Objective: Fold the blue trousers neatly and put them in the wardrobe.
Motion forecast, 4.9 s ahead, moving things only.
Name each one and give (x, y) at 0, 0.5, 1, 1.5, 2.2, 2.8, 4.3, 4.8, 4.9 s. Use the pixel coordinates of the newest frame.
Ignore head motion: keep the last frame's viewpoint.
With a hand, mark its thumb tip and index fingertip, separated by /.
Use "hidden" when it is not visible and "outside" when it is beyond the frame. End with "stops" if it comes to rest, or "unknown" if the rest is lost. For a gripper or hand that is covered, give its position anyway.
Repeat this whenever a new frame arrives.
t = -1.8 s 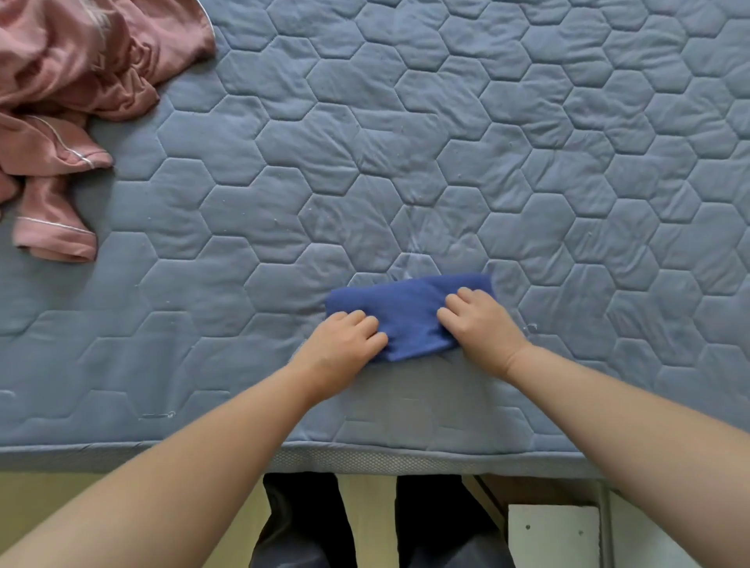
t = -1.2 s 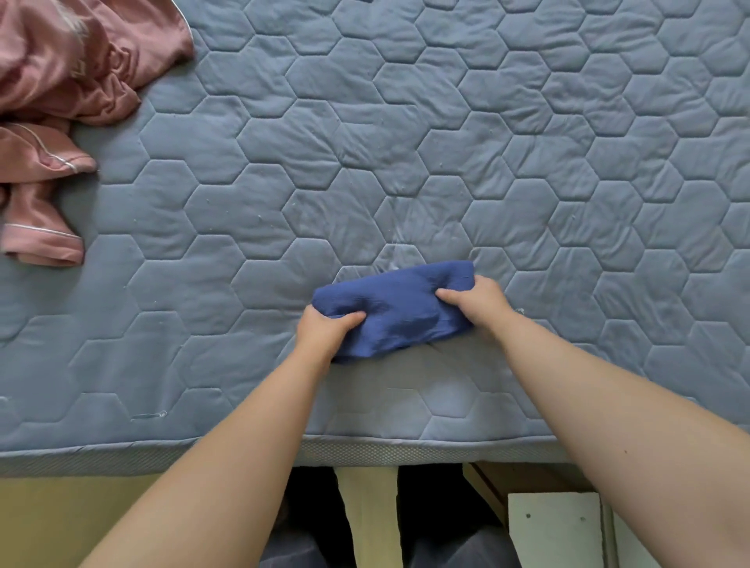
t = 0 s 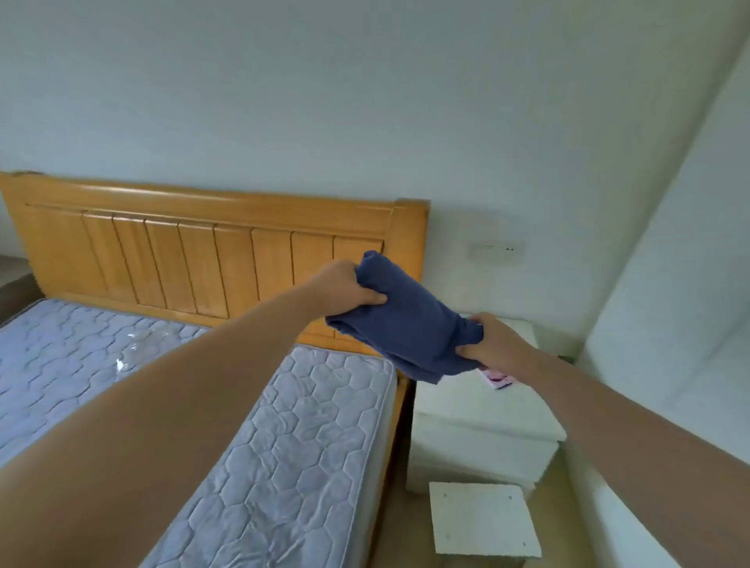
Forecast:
blue trousers: (408, 321) outside hidden hidden hidden hidden hidden hidden hidden
left hand: (388, 296)/(364, 301) outside unknown
right hand: (451, 348)/(459, 344) outside unknown

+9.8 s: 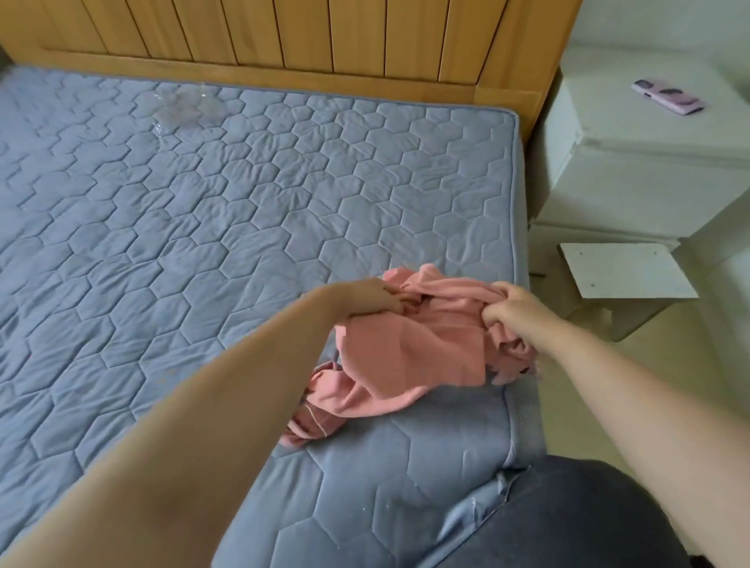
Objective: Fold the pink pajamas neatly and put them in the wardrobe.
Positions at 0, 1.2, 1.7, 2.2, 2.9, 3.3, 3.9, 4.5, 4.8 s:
pink pajama top: (412, 340) (442, 252) (447, 236) (461, 240) (464, 238) (456, 243) (554, 181) (533, 194) (517, 119)
left hand: (406, 314)/(417, 310) (361, 293)/(352, 284) (398, 282)/(375, 243) (382, 271)/(387, 277) (393, 313)/(405, 302) (403, 267)/(390, 236) (533, 55)/(530, 67) (525, 0)/(505, 2) outside
right hand: (485, 320)/(478, 306) (457, 303)/(472, 288) (537, 198)/(561, 190) (463, 343)/(439, 334) (427, 304)/(411, 257) (460, 217)/(449, 213) outside/(594, 46) outside unknown

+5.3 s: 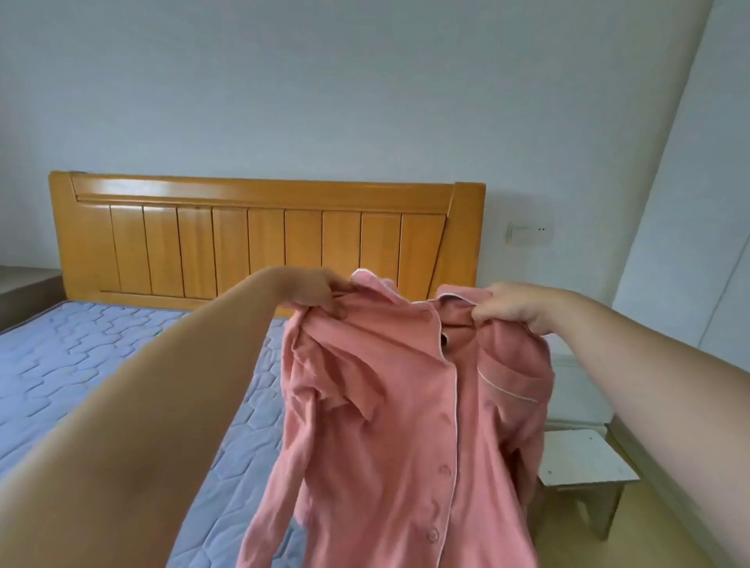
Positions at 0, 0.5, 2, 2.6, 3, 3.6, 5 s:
pink pajama top: (410, 427) (387, 408) (385, 454) (377, 450) (379, 436) (375, 442) (378, 483)
left hand: (341, 317)/(363, 302) (364, 298)/(354, 262) outside/(310, 547) outside/(330, 541) (317, 493)/(313, 490) (256, 514)/(251, 511) outside
right hand: (477, 325)/(470, 324) (441, 291)/(463, 260) outside/(423, 551) outside/(381, 567) (402, 483)/(399, 462) (407, 482)/(398, 468) outside

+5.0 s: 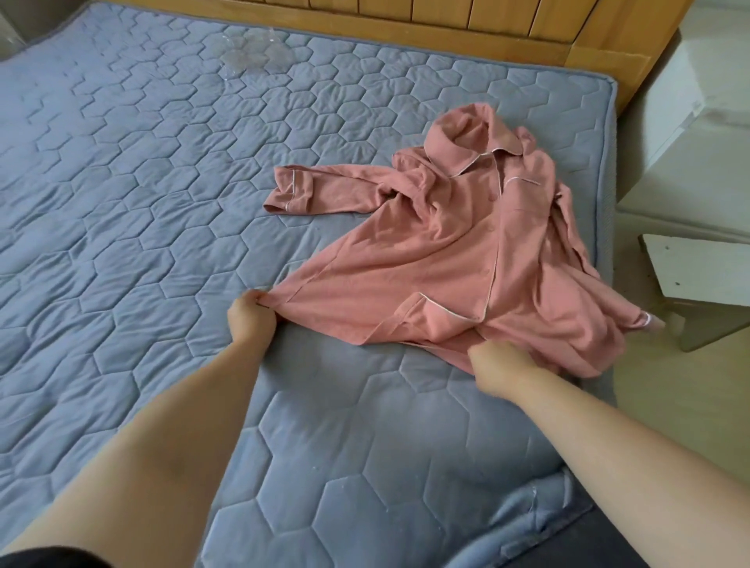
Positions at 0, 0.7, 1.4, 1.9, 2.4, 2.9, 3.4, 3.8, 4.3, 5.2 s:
pink pajama top: (469, 248) (457, 250) (454, 256) (449, 261) (464, 261) (457, 265) (475, 260) (472, 264) (468, 267) (454, 268)
left hand: (258, 311)/(269, 298) (270, 316)/(276, 305) (317, 331)/(341, 305) (487, 394)/(487, 374) (506, 378)/(501, 378) (516, 378)/(508, 345) (483, 342)/(488, 336) (447, 383)/(451, 380) (419, 349)/(431, 323) (453, 346)/(442, 352)
right hand: (488, 366)/(478, 362) (418, 320)/(420, 307) (466, 373)/(456, 361) (596, 380)/(588, 352) (627, 325)/(602, 313) (568, 391)/(570, 375) (640, 376)/(632, 355) (652, 382)/(644, 370) (472, 407)/(472, 354) (558, 359)/(580, 332)

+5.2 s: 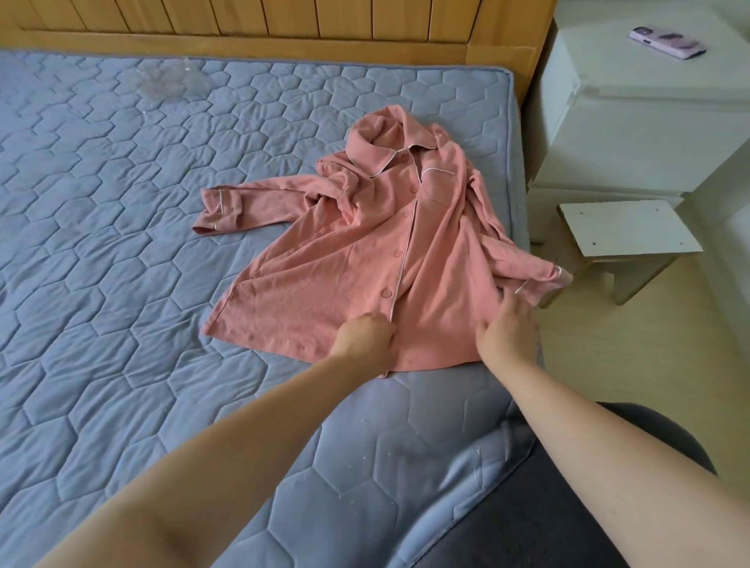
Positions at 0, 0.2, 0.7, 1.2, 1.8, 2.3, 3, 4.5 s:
pink pajama top: (384, 255) (382, 252) (379, 260) (385, 261) (391, 258) (396, 251) (399, 249) (483, 232)
left hand: (393, 327)/(386, 336) (431, 314)/(431, 296) (476, 300)/(463, 264) (480, 297)/(467, 264) (470, 290)/(462, 279) (479, 253)/(454, 237) (470, 255)/(454, 239) (512, 366)/(510, 347)
right hand: (490, 323)/(507, 295) (496, 345)/(498, 341) (526, 286)/(530, 289) (547, 257)/(546, 255) (529, 301)/(522, 305) (512, 261)/(514, 253) (488, 207)/(484, 205) (516, 227)/(508, 225)

